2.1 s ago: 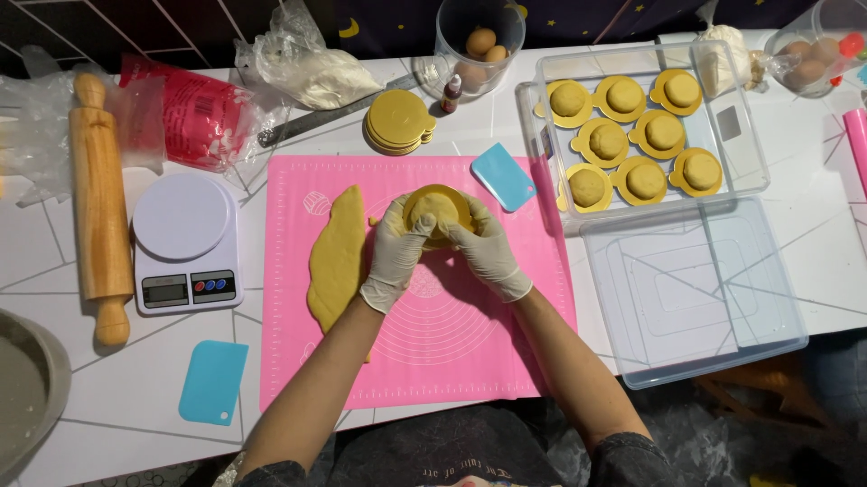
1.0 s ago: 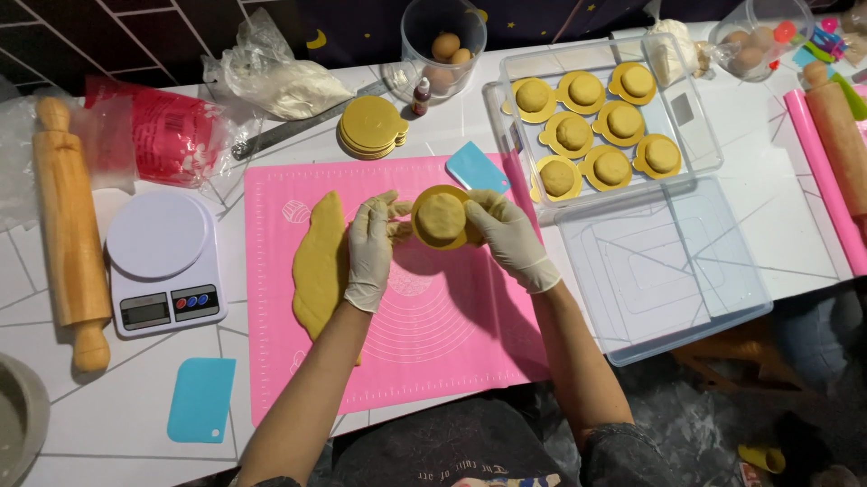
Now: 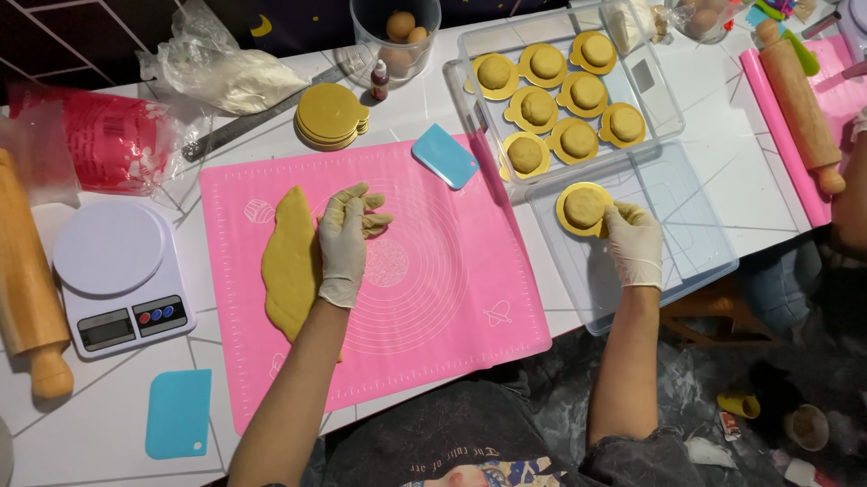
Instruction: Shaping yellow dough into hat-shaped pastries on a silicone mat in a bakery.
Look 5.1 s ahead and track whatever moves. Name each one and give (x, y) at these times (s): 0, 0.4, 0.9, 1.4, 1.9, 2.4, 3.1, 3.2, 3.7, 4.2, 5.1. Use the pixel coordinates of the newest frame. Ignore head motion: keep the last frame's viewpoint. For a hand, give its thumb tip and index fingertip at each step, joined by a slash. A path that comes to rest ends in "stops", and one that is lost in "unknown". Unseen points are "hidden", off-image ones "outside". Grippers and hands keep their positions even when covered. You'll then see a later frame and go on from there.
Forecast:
blue plastic dough scraper: (444, 156) (444, 156) (444, 156) (444, 156) (430, 149) (401, 179) (391, 210) (393, 209) (398, 207) (397, 208) (292, 233)
left hand: (358, 199)/(363, 187) (356, 198)/(363, 186) (355, 199)/(362, 186) (347, 198)/(348, 183) (309, 233)/(268, 221) (303, 231)/(260, 204) (297, 227)/(283, 210) (295, 225)/(283, 210) (280, 218)/(256, 185) (309, 232)/(275, 194) (279, 270)/(266, 249)
right hand: (606, 204)/(605, 205) (598, 203)/(598, 205) (596, 205)/(597, 204) (534, 197)/(538, 200) (427, 171)/(447, 126) (382, 189)/(395, 173) (371, 207)/(385, 197) (370, 207)/(386, 197) (386, 207)/(402, 174) (391, 209)/(409, 168) (294, 245)/(297, 185)

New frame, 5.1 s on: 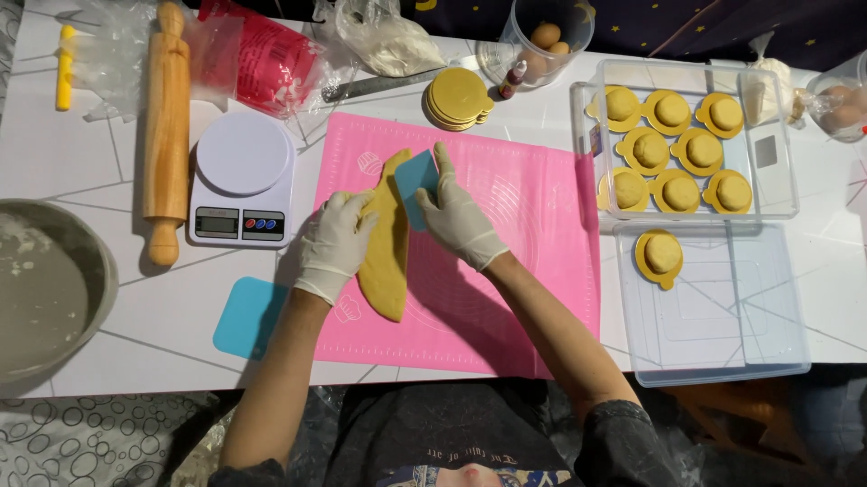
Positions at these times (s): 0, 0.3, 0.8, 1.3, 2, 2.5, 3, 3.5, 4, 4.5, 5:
blue plastic dough scraper: (417, 185) (406, 203) (392, 186) (396, 145) hidden hidden hidden (399, 162) (397, 189) (395, 217) (392, 176)
left hand: (378, 218)/(373, 196) (401, 187)/(389, 183) (404, 190)/(391, 198) (397, 158)/(390, 166) (396, 147)/(392, 139) (399, 151)/(394, 137) (406, 173)/(396, 144) (389, 195)/(383, 182) (391, 179)/(390, 161) (384, 239)/(384, 227) (386, 211)/(380, 188)
right hand: (415, 197)/(434, 145) (411, 185)/(414, 162) (501, 162)/(444, 179) (552, 162)/(506, 156) stops

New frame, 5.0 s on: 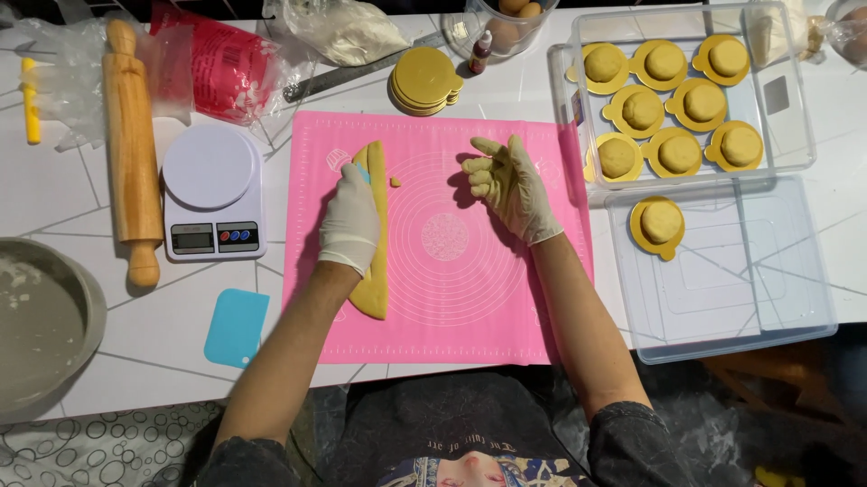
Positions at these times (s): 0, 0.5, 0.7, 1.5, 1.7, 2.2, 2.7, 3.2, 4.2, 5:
blue plastic dough scraper: (362, 173) (367, 259) (364, 229) (365, 255) (367, 200) (351, 120) (454, 159) (497, 145) (496, 144) (547, 126)
long yellow dough strip: hidden (380, 228) (380, 228) (380, 228) (380, 228) (380, 228) (380, 228) (380, 236) (389, 247) (458, 165)
left hand: (362, 209)/(353, 186) (365, 278)/(358, 267) (360, 248)/(358, 242) (363, 275)/(359, 264) (364, 221)/(359, 211) (354, 137)/(344, 127) (456, 176)/(470, 166) (386, 163)/(367, 132) (408, 208)/(409, 179) (403, 162)/(387, 138)
right hand: (519, 139)/(473, 141) (518, 140)/(472, 141) (518, 139)/(473, 140) (517, 141)/(472, 141) (518, 142)/(473, 142) (519, 143)/(473, 144) (472, 183)/(457, 147) (509, 137)/(504, 145) (512, 143)/(503, 145) (545, 121)/(554, 111)

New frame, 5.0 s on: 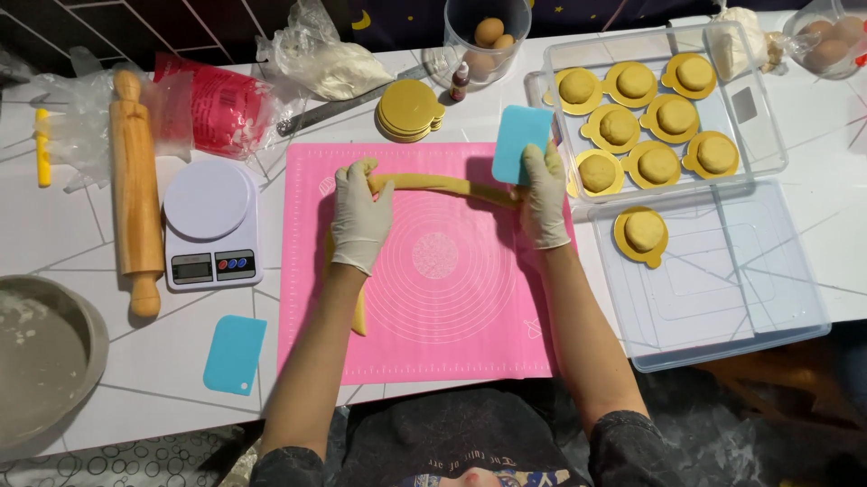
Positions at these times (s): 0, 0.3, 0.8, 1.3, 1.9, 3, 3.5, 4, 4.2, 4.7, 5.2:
blue plastic dough scraper: (522, 143) (474, 166) (437, 175) (427, 145) (521, 150) (524, 153) (444, 205) (458, 198) (461, 199) stops
long yellow dough strip: (442, 184) (432, 180) (413, 178) (399, 180) (378, 181) stops
short yellow dough strip: hidden hidden hidden hidden (453, 207) (455, 212) (426, 218) stops
left hand: (389, 184)/(373, 162) (404, 195)/(395, 165) (403, 195)/(402, 173) (403, 192)/(402, 176) (455, 211)/(445, 193) (440, 231)/(432, 205) (434, 224)/(425, 208) (424, 218)/(416, 197) (391, 209)/(379, 188) (235, 286)/(215, 262) (262, 263)/(247, 261)
right hand: (519, 139)/(528, 129) (473, 168)/(485, 145) (431, 200)/(456, 159) (437, 182)/(431, 150) (527, 151)/(551, 127) (527, 154)/(551, 129) (458, 216)/(468, 169) (464, 205)/(481, 164) (467, 203)/(483, 165) stops

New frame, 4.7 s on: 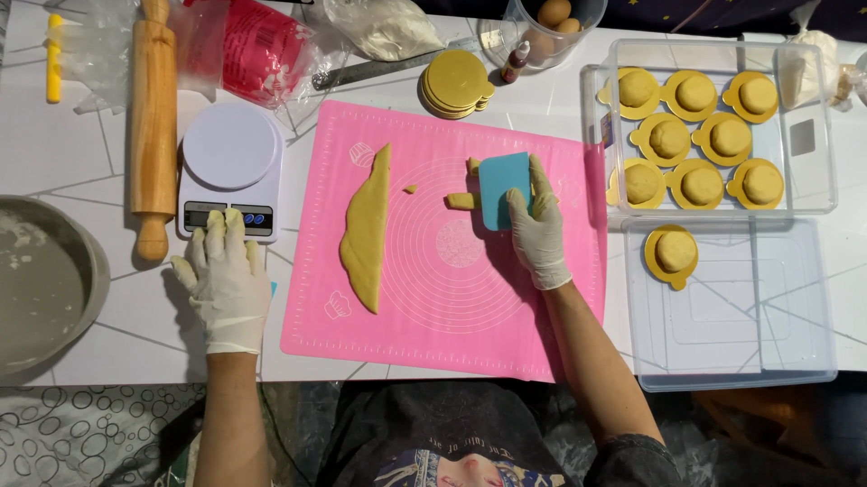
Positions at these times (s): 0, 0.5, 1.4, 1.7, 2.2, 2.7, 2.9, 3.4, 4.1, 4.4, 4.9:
blue plastic dough scraper: (504, 189) (504, 190) (504, 190) (503, 191) (477, 201) (483, 140) (545, 139) (556, 149) (558, 149) (559, 151) (530, 162)
short yellow dough strip: (463, 202) (463, 202) (466, 201) (464, 201) (509, 208) (485, 203) (485, 203) (485, 203) (500, 208) (495, 217) (472, 224)
small yellow dough piece: hidden hidden hidden hidden hidden (452, 206) (437, 196) (233, 134) (241, 139) stops
left hand: (251, 245)/(233, 216) (281, 224)/(266, 220) (456, 206)/(448, 210) (459, 202)/(454, 195) (458, 206)/(457, 197) (459, 212)/(458, 197) (447, 199)/(443, 188) (260, 137)/(240, 132) (494, 216)/(482, 189) (495, 224)/(479, 210) (470, 224)/(458, 212)
right hand: (510, 191)/(533, 160) (510, 193)/(533, 161) (509, 194)/(534, 162) (506, 199)/(530, 161) (485, 226)/(495, 175) (483, 151)/(508, 107) (549, 143)/(581, 113) (564, 149)/(587, 127) (565, 150)/(588, 127) (566, 149)/(592, 128) (533, 173)/(561, 136)

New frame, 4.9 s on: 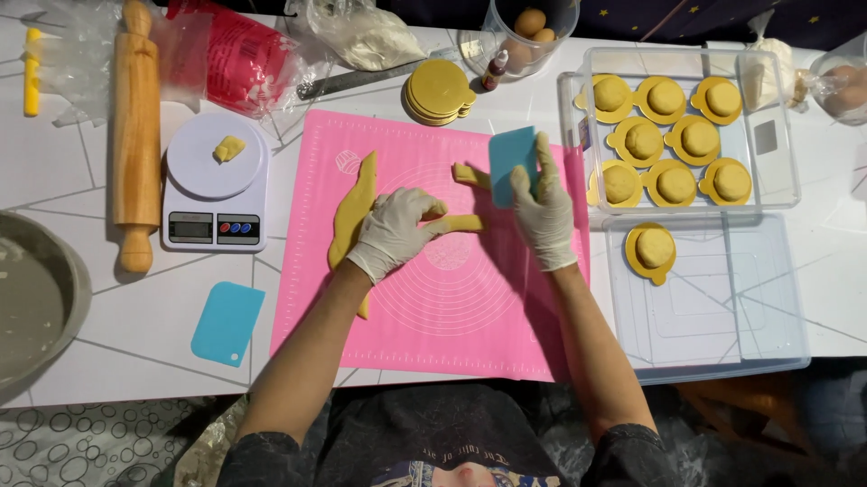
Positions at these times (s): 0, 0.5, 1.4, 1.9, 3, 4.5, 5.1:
blue plastic dough scraper: (512, 164) (465, 217) (536, 147) stops
long yellow dough strip: (475, 177) (475, 177) (475, 177) (475, 177) (475, 177) (497, 186) (500, 198)
short yellow dough strip: (458, 223) (446, 221) (464, 218) (470, 218) (213, 157) (227, 159) (227, 159)
left hand: (456, 225)/(444, 214) (447, 229)/(445, 215) (459, 242)/(456, 224) (473, 226)/(471, 201) (207, 154)/(193, 137) (469, 198)/(468, 160) (472, 214)/(463, 198)
right hand: (515, 174)/(540, 138) (473, 236)/(474, 190) (542, 148)/(563, 127) stops

